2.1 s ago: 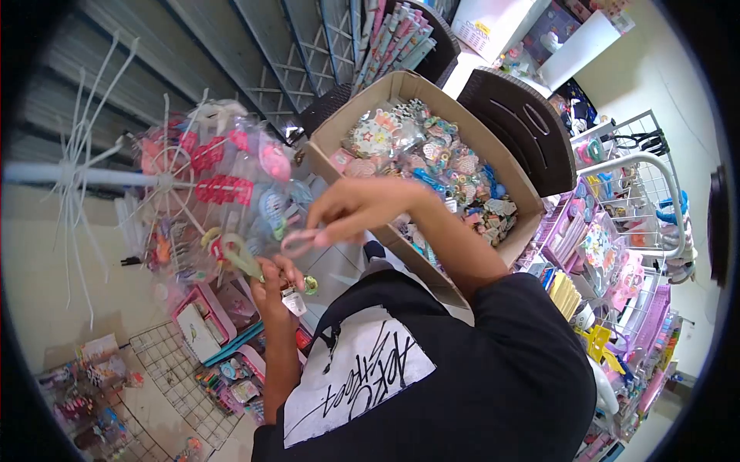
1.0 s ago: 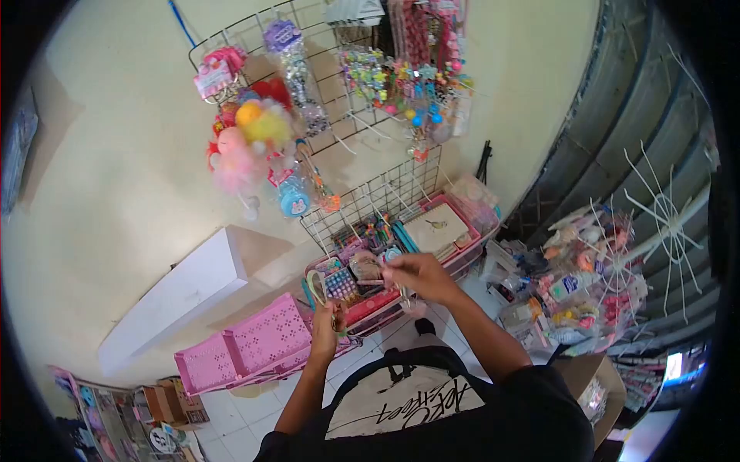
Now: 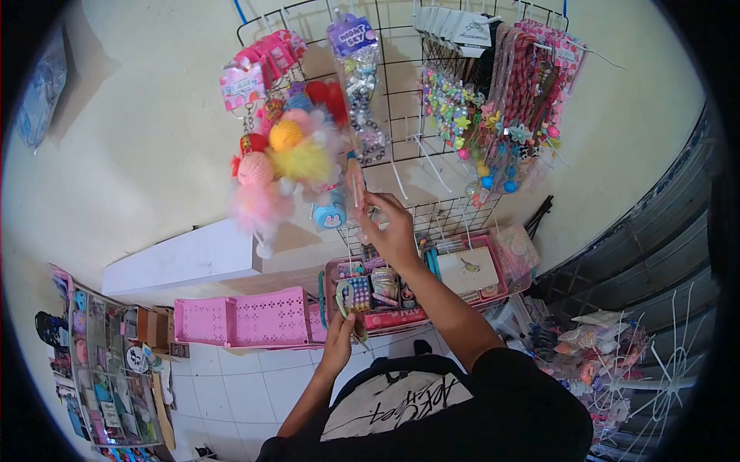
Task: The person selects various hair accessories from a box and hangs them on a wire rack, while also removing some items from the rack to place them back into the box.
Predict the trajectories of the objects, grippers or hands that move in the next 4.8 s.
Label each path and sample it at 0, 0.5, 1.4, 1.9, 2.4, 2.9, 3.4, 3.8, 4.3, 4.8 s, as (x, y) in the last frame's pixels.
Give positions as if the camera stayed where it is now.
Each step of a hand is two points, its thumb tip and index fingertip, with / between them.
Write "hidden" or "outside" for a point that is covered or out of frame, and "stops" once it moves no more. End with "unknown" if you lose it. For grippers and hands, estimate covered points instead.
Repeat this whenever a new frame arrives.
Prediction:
light green strap keychain: (347, 307) (415, 275) (502, 187) (493, 191) (488, 179) (490, 193) stops
left hand: (350, 315)/(360, 319) (435, 285)/(435, 265) (462, 293)/(456, 252) (442, 300)/(430, 263) (435, 307)/(428, 275) (420, 364)/(426, 349) (446, 435)/(459, 424) outside outside outside
right hand: (360, 213)/(367, 196) (432, 302)/(434, 274) (509, 205)/(507, 197) (508, 206)/(506, 195) (501, 191)/(501, 182) (451, 334)/(455, 329) outside/(498, 452) outside outside outside

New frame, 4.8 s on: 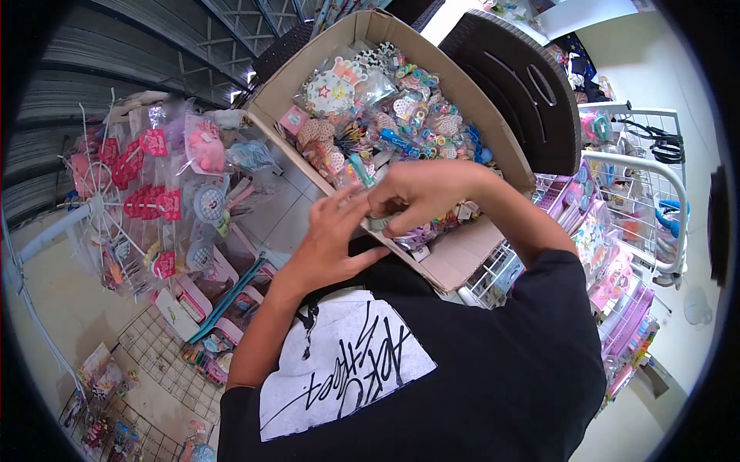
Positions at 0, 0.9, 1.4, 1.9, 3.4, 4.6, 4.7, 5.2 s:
teal strap keychain: (364, 177) (221, 277) (207, 388) (248, 447) (211, 410) (173, 416) stops
teal strap keychain: hidden (355, 189) (229, 383) (234, 437) (172, 447) stops
left hand: (379, 238)/(379, 207) (247, 282)/(253, 280) (226, 372)/(226, 381) (243, 434)/(243, 434) (226, 417)/(216, 418) (268, 391)/(261, 382) (262, 386)/(254, 376) (270, 324)/(256, 302)
right hand: (392, 237)/(397, 222) (365, 189)/(369, 180) (239, 374)/(239, 362) (227, 424)/(225, 419) (213, 431)/(211, 426) (273, 349)/(268, 339) (284, 329)/(276, 317) (233, 324)/(226, 309)

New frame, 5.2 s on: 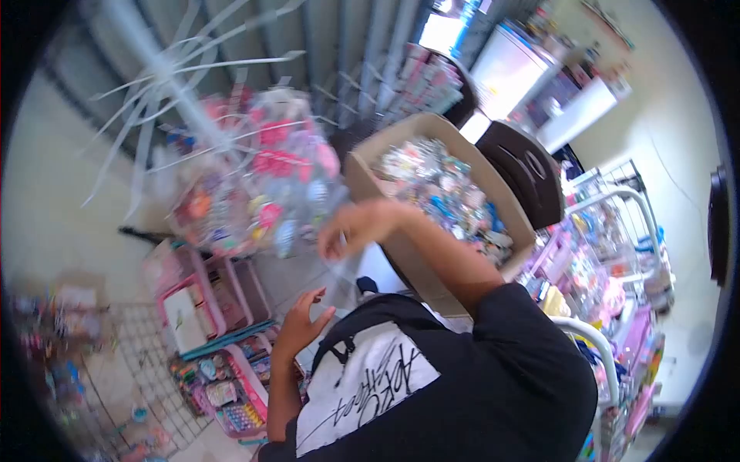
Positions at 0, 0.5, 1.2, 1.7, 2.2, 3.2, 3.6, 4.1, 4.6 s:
pale pink keychain with white tag: hidden hidden (397, 259) (396, 258) (343, 246) (255, 402) (150, 420) (133, 414) (138, 417)
left hand: (334, 312)/(324, 291) (405, 255)/(419, 226) (402, 256)/(414, 230) (406, 258)/(412, 233) (374, 236)/(361, 218) (242, 429)/(250, 427) (265, 455)/(264, 448) (293, 429)/(293, 424) (363, 418)/(364, 413)
right hand: (337, 263)/(327, 258) (442, 255)/(442, 250) (412, 259)/(411, 257) (409, 259)/(409, 260) (386, 238)/(386, 240) (249, 410)/(248, 405) (147, 442)/(147, 441) (126, 431)/(125, 429) (325, 356)/(319, 350)

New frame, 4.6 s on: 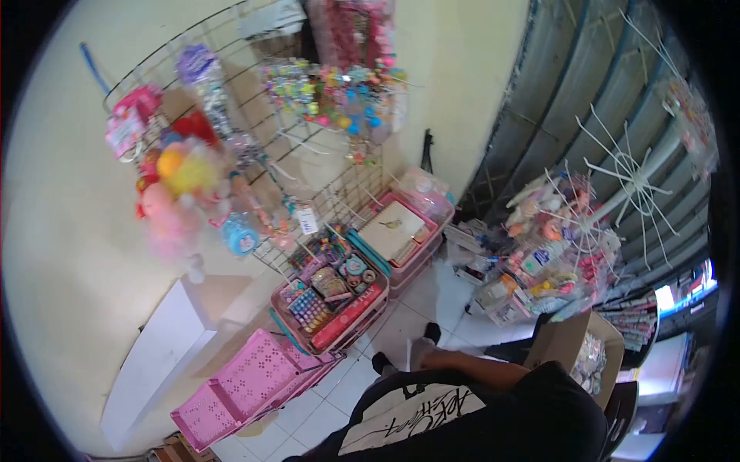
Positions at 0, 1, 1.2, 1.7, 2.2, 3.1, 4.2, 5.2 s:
blue strap keychain: (573, 392) (573, 392) (570, 388) (616, 391) (587, 350) (325, 260) (263, 204) hidden
left hand: (345, 421)/(346, 420) (551, 387)/(572, 379) (552, 387)/(573, 378) (555, 389)/(573, 379) (587, 373)/(586, 368) (333, 353)/(307, 333) (369, 369)/(366, 360) (547, 362)/(556, 351)
right hand: (421, 373)/(420, 365) (578, 389)/(580, 391) (566, 393)/(570, 395) (615, 397)/(612, 399) (606, 357)/(601, 353) (325, 289)/(319, 278) (361, 325)/(359, 315) (531, 388)/(532, 380)

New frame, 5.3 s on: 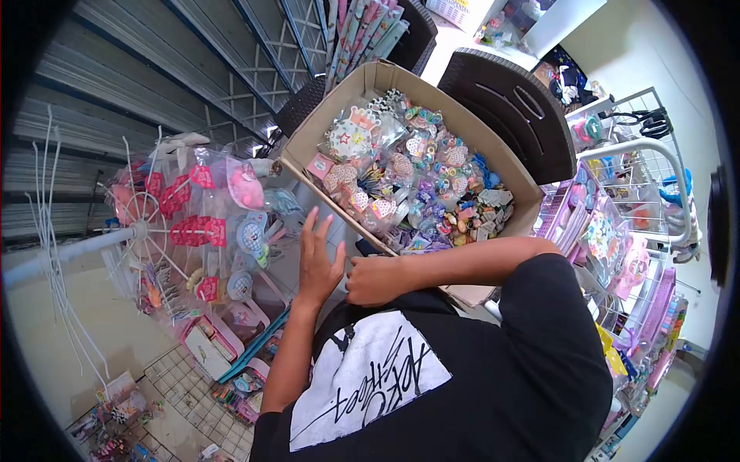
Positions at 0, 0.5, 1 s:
left hand: (341, 242)/(329, 215) (365, 246)/(349, 220) (358, 249)/(345, 226)
right hand: (369, 302)/(363, 292) (398, 244)/(395, 233) (483, 147)/(479, 137)

